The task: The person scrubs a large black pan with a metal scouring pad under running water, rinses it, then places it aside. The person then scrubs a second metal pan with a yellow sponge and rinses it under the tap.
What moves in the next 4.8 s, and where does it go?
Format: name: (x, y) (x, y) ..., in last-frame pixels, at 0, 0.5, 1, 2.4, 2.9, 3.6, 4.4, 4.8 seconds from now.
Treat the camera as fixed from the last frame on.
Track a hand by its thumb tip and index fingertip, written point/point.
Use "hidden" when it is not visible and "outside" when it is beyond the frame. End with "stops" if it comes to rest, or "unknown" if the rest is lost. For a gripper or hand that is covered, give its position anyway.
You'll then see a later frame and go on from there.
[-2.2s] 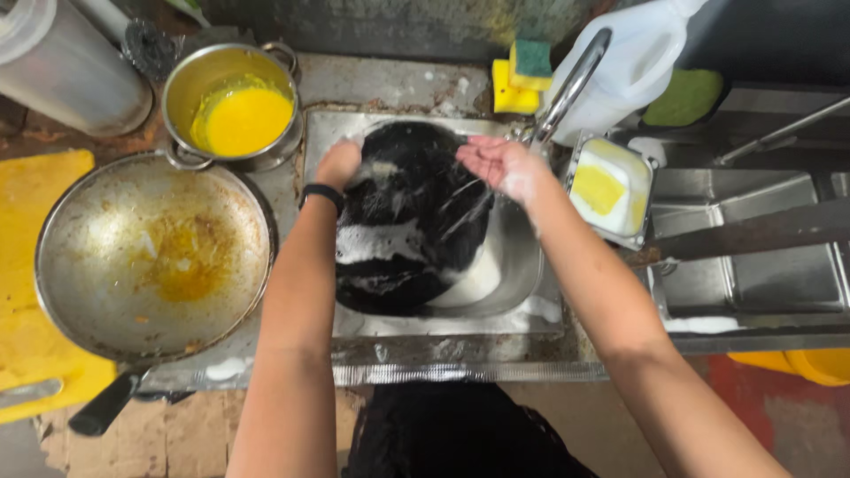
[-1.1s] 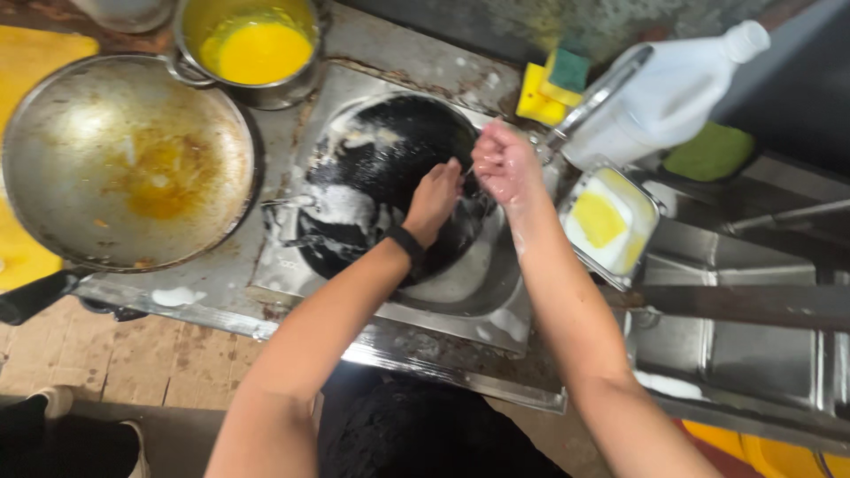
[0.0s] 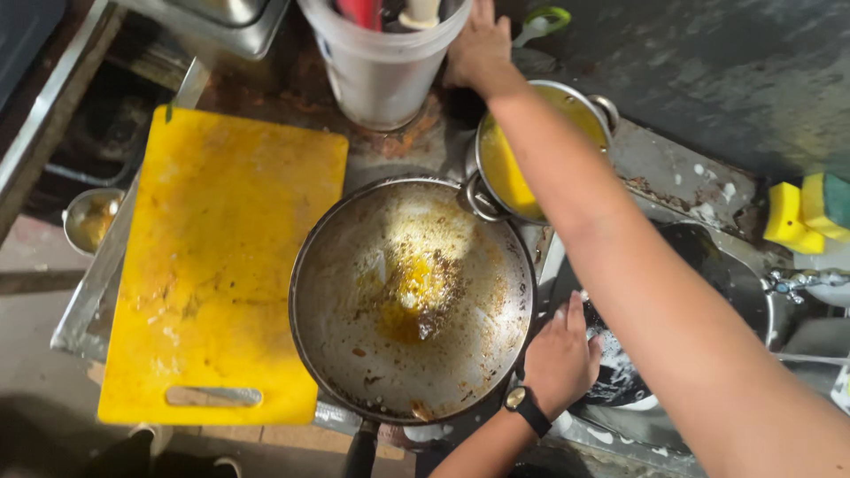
large black wok: (657, 316) (687, 348) (706, 407) (620, 360) (616, 351) (622, 354) (638, 354) (648, 355)
metal scouring pad with knob handle: (575, 163) (699, 258) outside (730, 425) (769, 388) (679, 297) (605, 305) (591, 319)
left hand: (600, 341)/(571, 294) (603, 328)/(584, 319) (707, 366)/(691, 365) (573, 311)/(574, 307) (565, 298)/(563, 294) (566, 298)/(563, 294) (558, 289)/(568, 276) (556, 298)/(568, 286)
right hand: (449, 85)/(451, 17) (492, 96)/(500, 43) outside (749, 419)/(758, 417) (781, 372)/(789, 370) (679, 289)/(698, 289) (593, 309)/(607, 301) (592, 316)/(599, 306)

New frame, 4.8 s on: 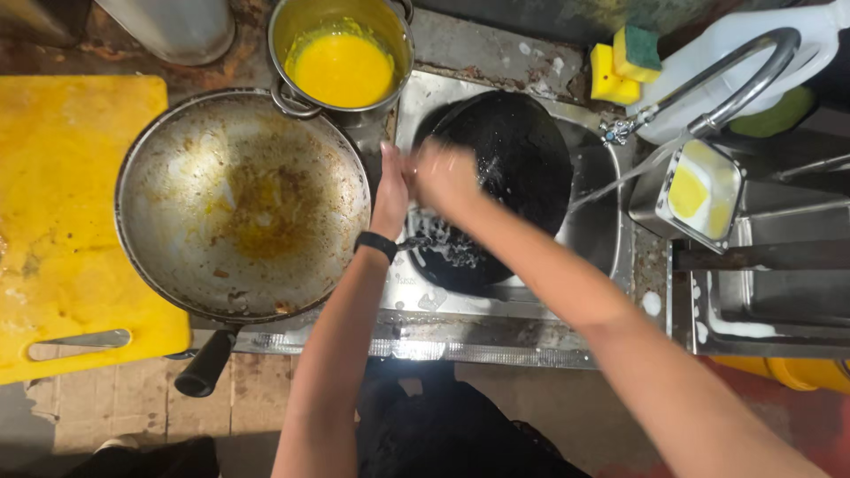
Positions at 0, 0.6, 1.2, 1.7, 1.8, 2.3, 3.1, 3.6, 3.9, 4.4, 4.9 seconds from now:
metal scouring pad with knob handle: (425, 166) (435, 124) (481, 98) (489, 107) (435, 132) (442, 214) (479, 195) (566, 192) (565, 181) (581, 191) (586, 187)
left hand: (382, 152)/(410, 148) (403, 210)/(391, 174) (389, 215)/(384, 190) (388, 205)/(386, 197) (392, 200)/(386, 194) (390, 200)/(386, 185) (393, 203)/(393, 191) (396, 208)/(396, 189) (400, 208)/(405, 184) (530, 187)/(530, 169) (627, 184)/(621, 191)
right hand: (423, 162)/(426, 151) (431, 145)/(437, 134) (473, 98)/(478, 87) (481, 96)/(487, 87) (438, 140)/(441, 133) (433, 221)/(436, 208) (470, 203)/(477, 187) (559, 184)/(576, 176) (559, 186)/(576, 177) (583, 181)/(596, 182) (579, 205)/(598, 190)

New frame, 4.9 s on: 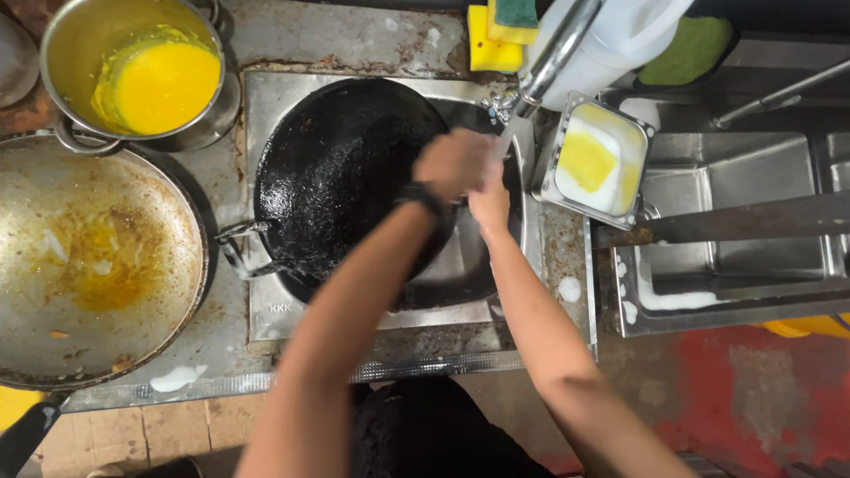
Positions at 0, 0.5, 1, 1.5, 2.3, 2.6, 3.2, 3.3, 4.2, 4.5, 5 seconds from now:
metal scouring pad with knob handle: (459, 164) (454, 161) (413, 123) (323, 141) (290, 179) (297, 232) (266, 220) (285, 230) (305, 188) (308, 217) (265, 196)
left hand: (488, 156)/(488, 163) (228, 188)/(211, 173) (248, 224)/(257, 224) (250, 215)/(256, 220) (257, 202)/(262, 214) (256, 204)/(261, 212) (257, 195)/(259, 203) stops
right hand: (469, 180)/(488, 160) (444, 147)/(464, 139) (402, 105)/(422, 100) (316, 154)/(334, 132) (288, 192)/(291, 178) (296, 248)/(287, 233) (266, 221)/(253, 206) (285, 248)/(282, 238) (302, 202)/(292, 182) (298, 238)/(296, 214) (261, 199)/(263, 183)

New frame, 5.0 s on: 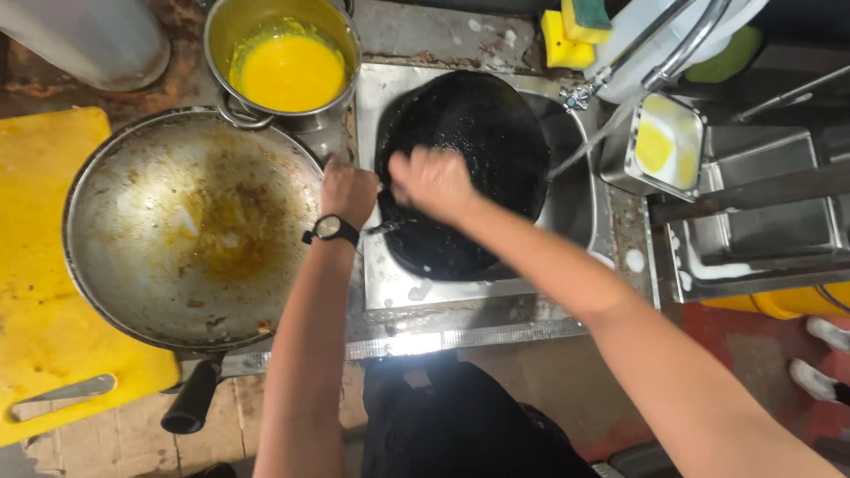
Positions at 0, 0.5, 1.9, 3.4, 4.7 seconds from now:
large black wok: (464, 174) (466, 176) (484, 168) (482, 154) (481, 129)
metal scouring pad with knob handle: (405, 179) (464, 100) (557, 201) (525, 207) (551, 163)
left hand: (372, 180)/(369, 187) (372, 181)/(370, 190) (595, 145)/(599, 153) (393, 137)/(409, 149) (410, 188)/(373, 186)
right hand: (401, 182)/(407, 167) (455, 98)/(476, 88) (560, 197)/(562, 199) (544, 200)/(541, 210) (549, 167)/(570, 165)

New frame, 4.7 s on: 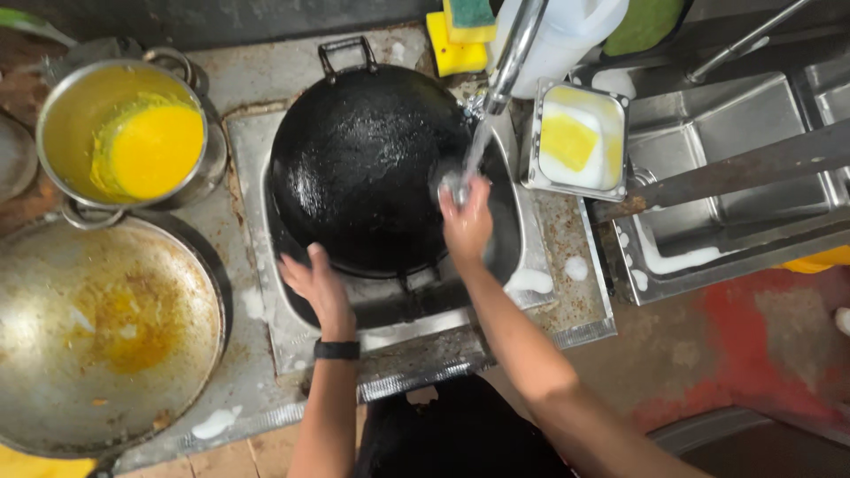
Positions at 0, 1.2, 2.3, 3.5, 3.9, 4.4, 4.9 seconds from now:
large black wok: (372, 170) (373, 164) (377, 151) stops
metal scouring pad with knob handle: (452, 185) (478, 234) (430, 177) (456, 218) (452, 210) (455, 174) (458, 132)
left hand: (316, 249)/(286, 252) (394, 228)/(345, 168) (450, 138)/(441, 138) (464, 150)/(473, 147) (468, 124)/(465, 147) (450, 159)/(451, 156) (487, 166)/(496, 165)
right hand: (449, 190)/(473, 181) (481, 229)/(497, 231) (424, 181)/(450, 155) (447, 223)/(472, 215) (443, 210)/(467, 201) (433, 162)/(435, 155) (455, 120)/(478, 105)

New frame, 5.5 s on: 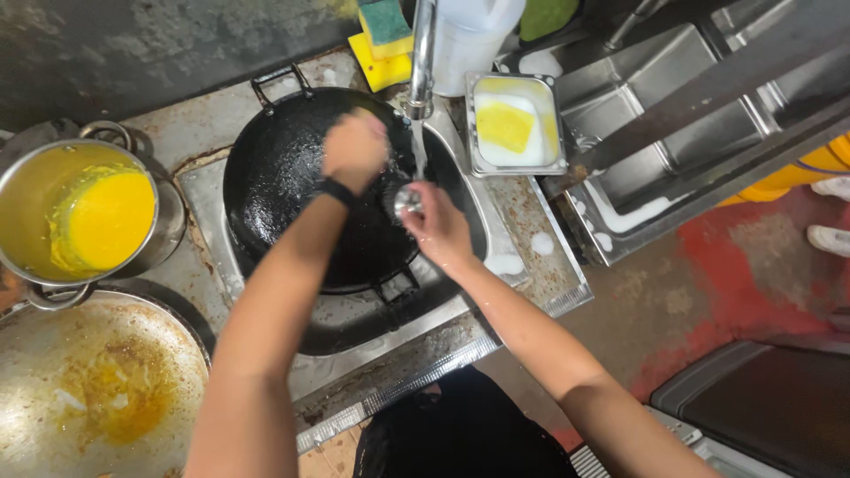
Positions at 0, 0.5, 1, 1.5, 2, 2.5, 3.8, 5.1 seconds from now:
large black wok: (323, 190) (333, 187) (293, 207) (289, 231) (303, 233) (297, 237) (322, 242) (322, 242)
metal scouring pad with knob handle: (404, 202) (433, 202) (356, 144) (321, 157) (350, 150) (399, 213) (433, 175) (486, 221)
left hand: (376, 128)/(373, 127) (269, 87)/(267, 106) (195, 156)/(218, 170) (177, 244)/(202, 253) (208, 294)/(223, 284) (197, 299)/(211, 289) (409, 167)/(411, 152) (439, 151)/(443, 143)
right hand: (402, 210)/(415, 188) (430, 198)/(448, 189) (347, 147)/(365, 128) (317, 150)/(339, 130) (349, 135)/(369, 123) (404, 203)/(422, 201) (445, 196)/(441, 161) (485, 245)/(483, 215)

